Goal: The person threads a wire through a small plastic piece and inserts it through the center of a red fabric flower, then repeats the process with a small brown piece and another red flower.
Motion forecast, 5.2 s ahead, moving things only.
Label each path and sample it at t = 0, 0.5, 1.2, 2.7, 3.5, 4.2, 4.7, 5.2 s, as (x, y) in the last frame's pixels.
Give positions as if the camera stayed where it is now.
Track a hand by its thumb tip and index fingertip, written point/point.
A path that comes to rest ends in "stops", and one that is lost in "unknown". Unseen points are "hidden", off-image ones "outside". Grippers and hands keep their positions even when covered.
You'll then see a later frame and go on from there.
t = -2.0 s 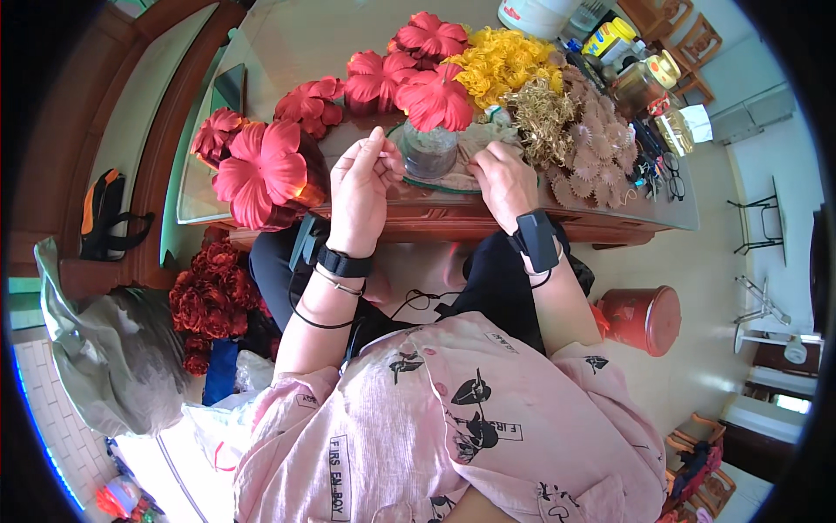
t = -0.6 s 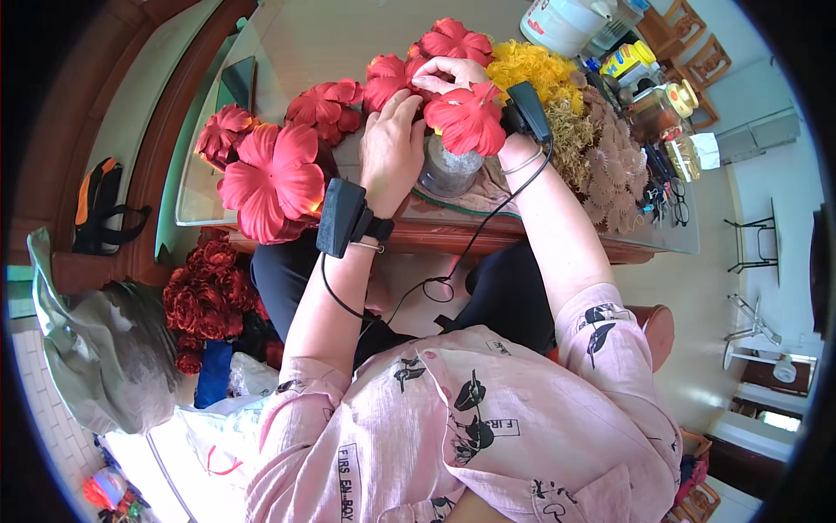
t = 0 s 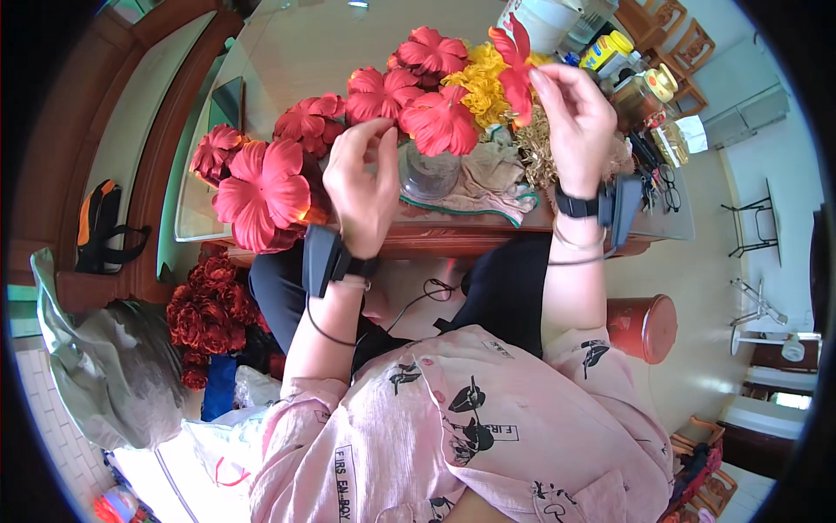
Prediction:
medium red fabric flower layer: (516, 68) (489, 162) (472, 165) (445, 104) (447, 112) stops
left hand: (391, 139)/(388, 128) (468, 188)/(475, 177) (451, 164)/(456, 152) (430, 95)/(434, 93) (418, 122)/(415, 121) (421, 156)/(412, 136) (403, 215)/(404, 212) (340, 248)/(341, 249)
right hand: (534, 77)/(536, 74) (481, 207)/(490, 197) (489, 160)/(481, 148) (461, 96)/(458, 84) (475, 105)/(467, 111) (482, 183)/(492, 173) (458, 200)/(462, 193) (300, 213)/(296, 181)

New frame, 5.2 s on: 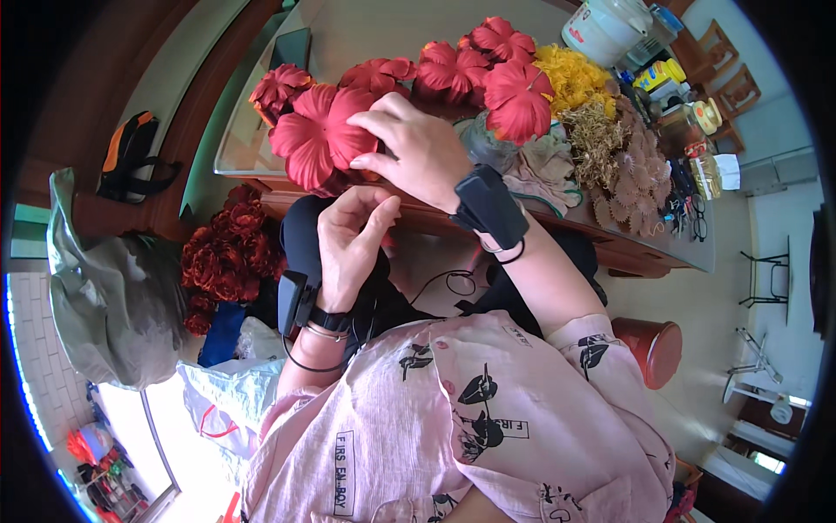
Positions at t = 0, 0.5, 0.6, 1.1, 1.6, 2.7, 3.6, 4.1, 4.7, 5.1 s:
large red fabric flower layer: (324, 131) (324, 131) (322, 134) (322, 134) (311, 127) (434, 184) (533, 83) stops
left hand: (396, 201)/(395, 203) (389, 202)/(389, 204) (388, 202)/(388, 204) (363, 189)/(355, 176) (368, 175)/(342, 140) (422, 188)/(427, 172) (517, 66)/(520, 59) (513, 62)/(516, 58) (515, 61)/(520, 59) (517, 63)/(522, 63)
right hand: (361, 160)/(363, 128) (357, 154)/(358, 139) (357, 151)/(359, 139) (355, 135)/(359, 127) (352, 105)/(355, 98) (475, 191)/(481, 157) (577, 85)/(563, 73) (576, 77)/(562, 68) stops

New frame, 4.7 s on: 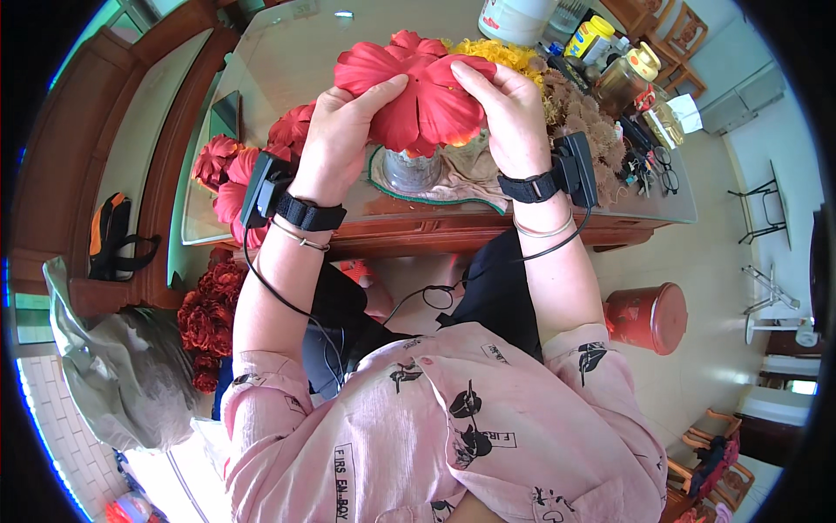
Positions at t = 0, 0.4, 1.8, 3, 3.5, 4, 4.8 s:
large red fabric flower layer: (415, 89) (415, 89) (412, 103) (411, 107) (415, 114) stops
left hand: (395, 77)/(403, 73) (397, 79)/(406, 76) (396, 103)/(401, 91) (385, 143)/(382, 136) (384, 157)/(385, 156) (381, 168)/(384, 168) (408, 119)/(386, 85)
right hand: (459, 70)/(450, 63) (459, 70)/(450, 64) (430, 92)/(434, 79) (468, 122)/(458, 130) (464, 187)/(471, 184) (480, 154)/(482, 152) (538, 158)/(539, 163)

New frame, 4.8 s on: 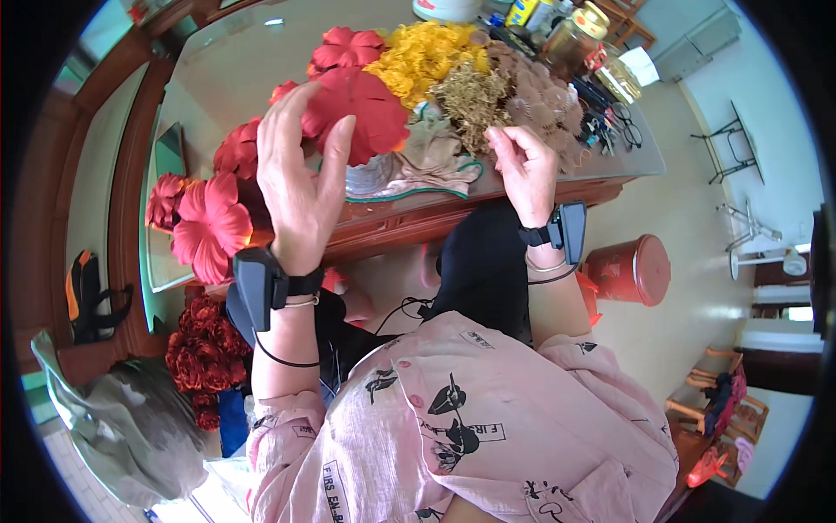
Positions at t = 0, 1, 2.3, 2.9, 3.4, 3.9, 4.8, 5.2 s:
small brown spiky disc: hidden hidden hidden (534, 62) (364, 91) (348, 79) (353, 96) (354, 96)
left hand: (346, 121)/(317, 90) (379, 159)/(377, 128) (407, 239)/(413, 217) (396, 218)/(396, 198) (347, 104)/(357, 105) (330, 83)/(341, 92) (340, 103)/(345, 114) (340, 102)/(346, 112)
right hand: (492, 135)/(495, 140) (484, 121)/(484, 112) (509, 72)/(500, 63) (534, 59)/(532, 52) (378, 83)/(370, 83) (359, 65)/(354, 66) (379, 111)/(374, 108) (386, 63)/(393, 58)

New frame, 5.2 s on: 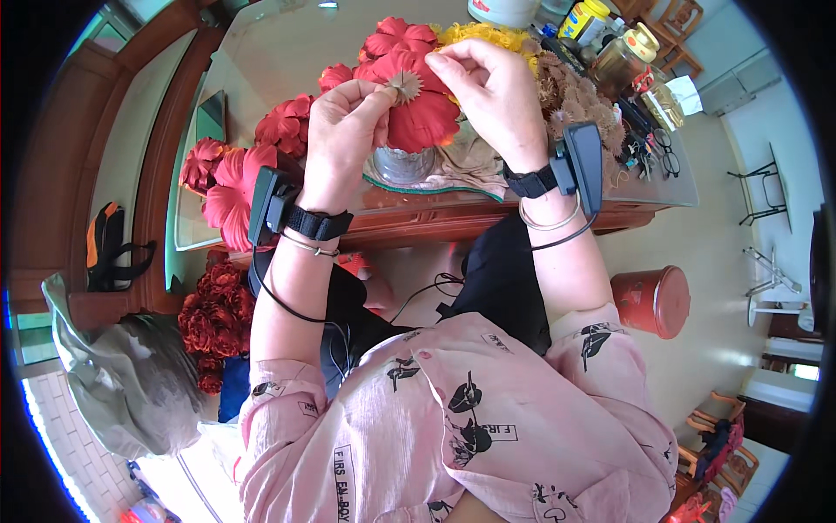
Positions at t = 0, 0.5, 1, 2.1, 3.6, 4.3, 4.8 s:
left hand: (390, 91)/(395, 101) (389, 90)/(393, 101) (391, 93)/(394, 102) (390, 175)/(388, 170) (316, 241)/(313, 238) (282, 229)/(257, 214) (269, 223)/(252, 215)
right hand: (439, 59)/(446, 55) (404, 77)/(408, 89) (404, 85)/(411, 93) (476, 172)/(475, 162) (270, 193)/(271, 186) (269, 185)/(272, 177) (270, 183)/(273, 177)

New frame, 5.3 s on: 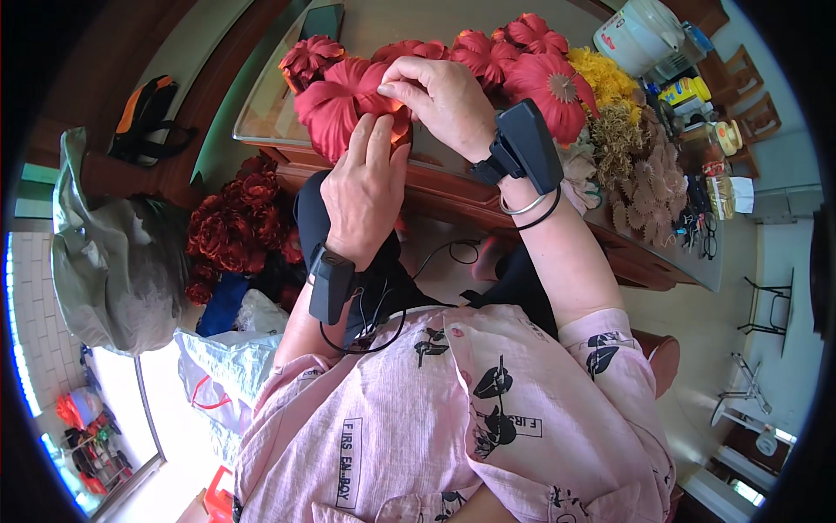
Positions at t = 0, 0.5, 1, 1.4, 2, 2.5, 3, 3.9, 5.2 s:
large red fabric flower layer: (350, 101) (415, 57) (438, 125) (480, 138) (565, 76) (552, 87) (545, 88) stops
left hand: (401, 148)/(386, 118) (406, 144)/(392, 117) (377, 103)/(425, 103) (462, 151)/(463, 137) (557, 61)/(562, 56) (545, 78)/(549, 70) (531, 81)/(533, 80) (489, 112)/(495, 117) (490, 107)/(498, 83)
right hand: (385, 83)/(390, 79) (472, 87)/(480, 75) (492, 179)/(495, 160) (518, 162)/(521, 127) (590, 80)/(587, 65) (569, 93)/(569, 80) (582, 96)/(568, 80) (555, 175)/(562, 171) (514, 75)/(506, 60)

